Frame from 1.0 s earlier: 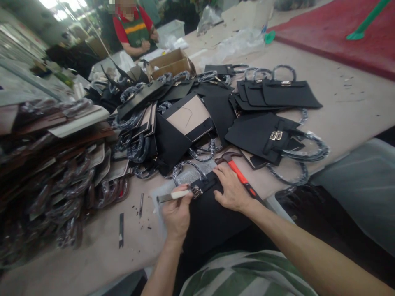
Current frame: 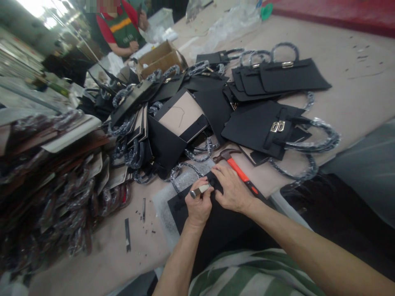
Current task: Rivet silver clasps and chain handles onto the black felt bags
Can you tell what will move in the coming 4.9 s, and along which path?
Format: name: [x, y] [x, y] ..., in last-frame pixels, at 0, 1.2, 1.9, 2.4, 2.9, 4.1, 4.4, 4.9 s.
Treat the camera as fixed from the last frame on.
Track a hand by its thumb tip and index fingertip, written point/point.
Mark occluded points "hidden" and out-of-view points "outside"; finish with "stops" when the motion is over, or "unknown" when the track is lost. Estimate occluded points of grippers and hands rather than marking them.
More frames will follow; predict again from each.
claw hammer with red and black handle: [244, 178] [244, 178] [252, 181] [244, 190] [266, 177] [243, 178] stops
silver pronged punch with crossbar: [201, 190] [203, 184] [203, 184] [204, 185] [204, 183] [133, 205] [119, 231] [120, 230]
left hand: [208, 186]/[209, 184] [210, 184]/[211, 181] [211, 183]/[213, 184] [212, 183]/[212, 185] [212, 183]/[213, 186] [156, 197]/[160, 195] [131, 232]/[132, 234] [134, 231]/[134, 228]
right hand: [218, 189]/[211, 171] [217, 187]/[210, 172] [246, 187]/[250, 189] [251, 210]/[272, 215] [260, 208]/[272, 214] [212, 188]/[210, 173] [210, 190]/[208, 175] [200, 196]/[198, 181]

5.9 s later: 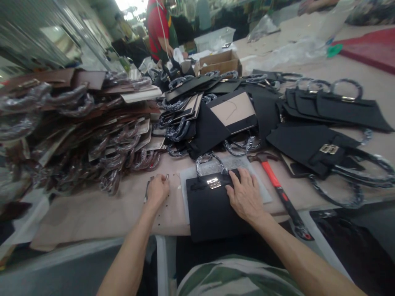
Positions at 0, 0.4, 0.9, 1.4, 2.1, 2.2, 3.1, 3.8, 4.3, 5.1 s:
flat dark metal chisel: [147, 191] [147, 191] [147, 191] [147, 191] [147, 186] [147, 186] [149, 187] [180, 189] [202, 182] [205, 182]
left hand: [166, 182]/[165, 181] [197, 188]/[199, 186] [192, 182]/[193, 187] [192, 190]/[192, 185] [157, 186]/[159, 183] [145, 189]/[144, 190] [153, 187]/[150, 189] [185, 191]/[183, 187] [206, 184]/[207, 181] [208, 185]/[210, 183]
right hand: [230, 185]/[231, 172] [233, 182]/[229, 177] [231, 173]/[233, 177] [227, 173]/[229, 166] stops

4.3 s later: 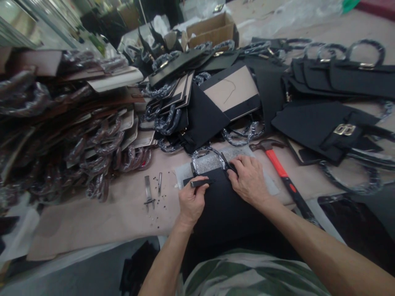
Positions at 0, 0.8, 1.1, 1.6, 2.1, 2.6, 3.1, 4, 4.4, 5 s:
claw hammer with red and black handle: [285, 177] [285, 177] [285, 177] [285, 176] [305, 177] outside [253, 169] [243, 165] [243, 166] [244, 168]
flat dark metal chisel: [200, 183] [204, 182] [207, 181] [207, 181] [208, 179] [209, 178] [209, 182] [202, 181] [206, 181] [212, 178]
left hand: [205, 183]/[207, 179] [207, 183]/[210, 180] [209, 182]/[213, 180] [210, 182]/[213, 180] [211, 182]/[213, 181] [211, 182]/[213, 180] [211, 183]/[213, 180] [207, 181]/[207, 178] [211, 181]/[212, 179] [213, 179]/[216, 177]
right hand: [230, 170]/[229, 164] [230, 170]/[231, 164] [230, 170]/[231, 164] [282, 178]/[285, 176] [295, 180]/[298, 191] [288, 204]/[297, 211] [244, 172]/[250, 175] [236, 173]/[243, 170] stops

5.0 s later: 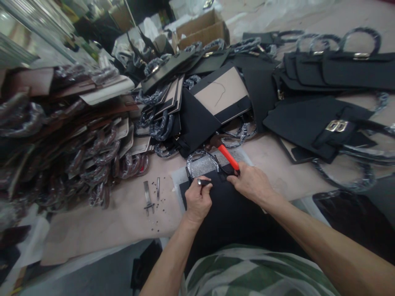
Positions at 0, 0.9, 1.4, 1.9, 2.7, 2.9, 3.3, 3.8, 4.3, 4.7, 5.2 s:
claw hammer with red and black handle: [238, 169] [243, 166] [262, 178] [260, 195] [281, 181] stops
flat dark metal chisel: [204, 183] [206, 181] [207, 180] [208, 179] [208, 182] [182, 179] [146, 183] [130, 192] [134, 203] stops
thin round metal hole punch: [158, 188] [158, 188] [158, 188] [158, 188] [158, 188] [158, 188] [158, 188] [158, 188] [158, 188] [155, 183] [196, 180]
left hand: [207, 183]/[210, 181] [209, 182]/[211, 181] [210, 183]/[212, 183] [209, 183]/[212, 182] [212, 184]/[214, 181] [186, 177]/[189, 176] [152, 187]/[154, 187] [135, 196]/[135, 196] [162, 186]/[160, 188] [161, 182]/[160, 183] [199, 179]/[201, 179]
right hand: [230, 175]/[237, 171] [239, 165]/[241, 174] [264, 200]/[275, 206] [261, 206]/[272, 213] [234, 182]/[233, 166] [221, 187]/[221, 168] stops

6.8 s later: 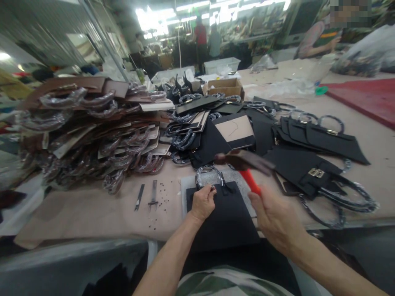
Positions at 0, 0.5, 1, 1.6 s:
claw hammer with red and black handle: [256, 191] [249, 199] [261, 198] [271, 197]
thin round metal hole punch: [212, 188] [213, 190] [214, 189] [185, 175]
left hand: [213, 190]/[216, 192] [212, 191]/[215, 193] [214, 190]/[218, 193] [187, 172]/[189, 176]

